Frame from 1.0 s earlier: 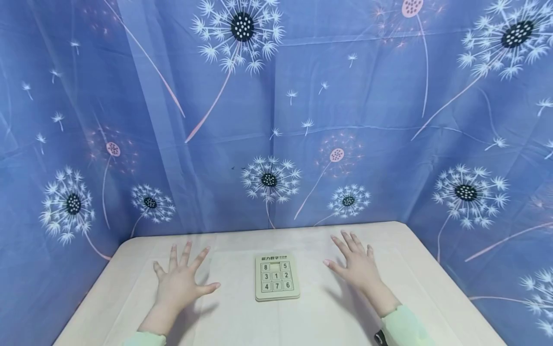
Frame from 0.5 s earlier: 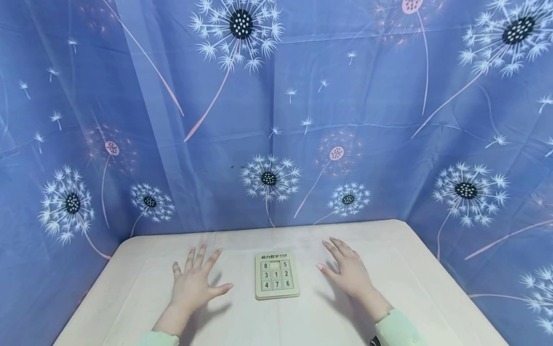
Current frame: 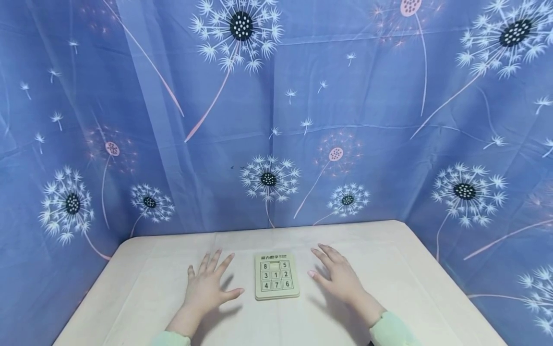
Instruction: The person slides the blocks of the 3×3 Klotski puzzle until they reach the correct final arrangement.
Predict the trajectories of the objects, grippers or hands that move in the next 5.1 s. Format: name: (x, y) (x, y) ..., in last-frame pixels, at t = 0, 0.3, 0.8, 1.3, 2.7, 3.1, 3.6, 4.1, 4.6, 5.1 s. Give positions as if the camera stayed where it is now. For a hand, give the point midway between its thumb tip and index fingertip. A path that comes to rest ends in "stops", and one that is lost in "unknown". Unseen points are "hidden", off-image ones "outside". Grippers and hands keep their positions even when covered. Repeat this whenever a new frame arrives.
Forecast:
left hand: (240, 272) (248, 275) (256, 277) (261, 276) (265, 275) stops
right hand: (315, 259) (309, 263) (300, 269) (295, 272) unknown

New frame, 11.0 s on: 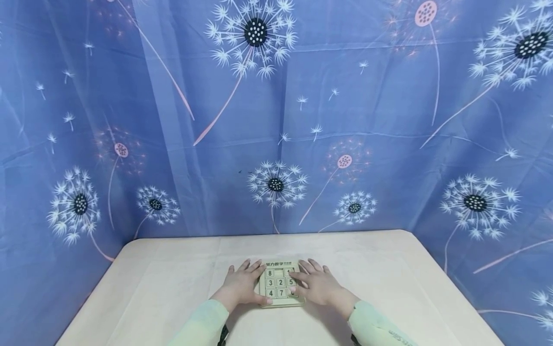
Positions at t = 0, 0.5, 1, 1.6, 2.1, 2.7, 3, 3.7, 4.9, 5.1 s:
right hand: (293, 281) (295, 281) (288, 291) (286, 294) (285, 287) (285, 285) (286, 297) (285, 297) (279, 304) (282, 304)

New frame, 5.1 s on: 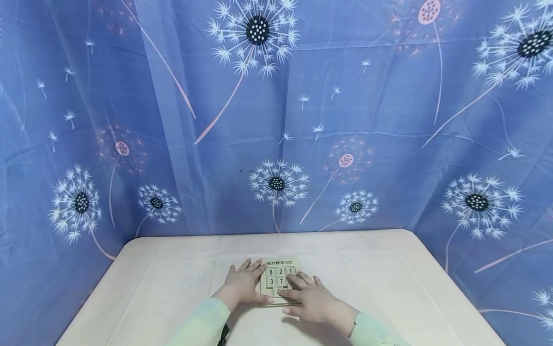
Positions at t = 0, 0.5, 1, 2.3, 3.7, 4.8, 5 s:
right hand: (283, 303) (287, 301) (277, 292) (279, 302) (277, 293) (288, 304) (287, 301)

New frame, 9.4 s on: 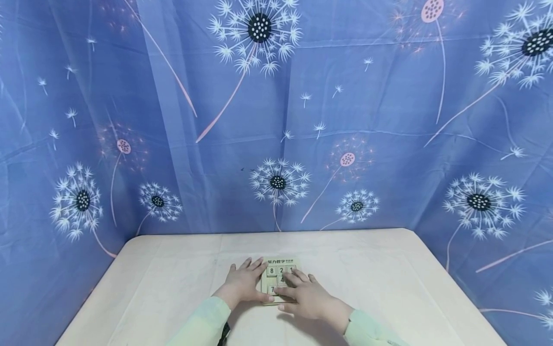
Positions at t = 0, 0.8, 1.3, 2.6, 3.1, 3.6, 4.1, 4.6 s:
right hand: (279, 300) (288, 291) (282, 292) (289, 303) (288, 296) unknown

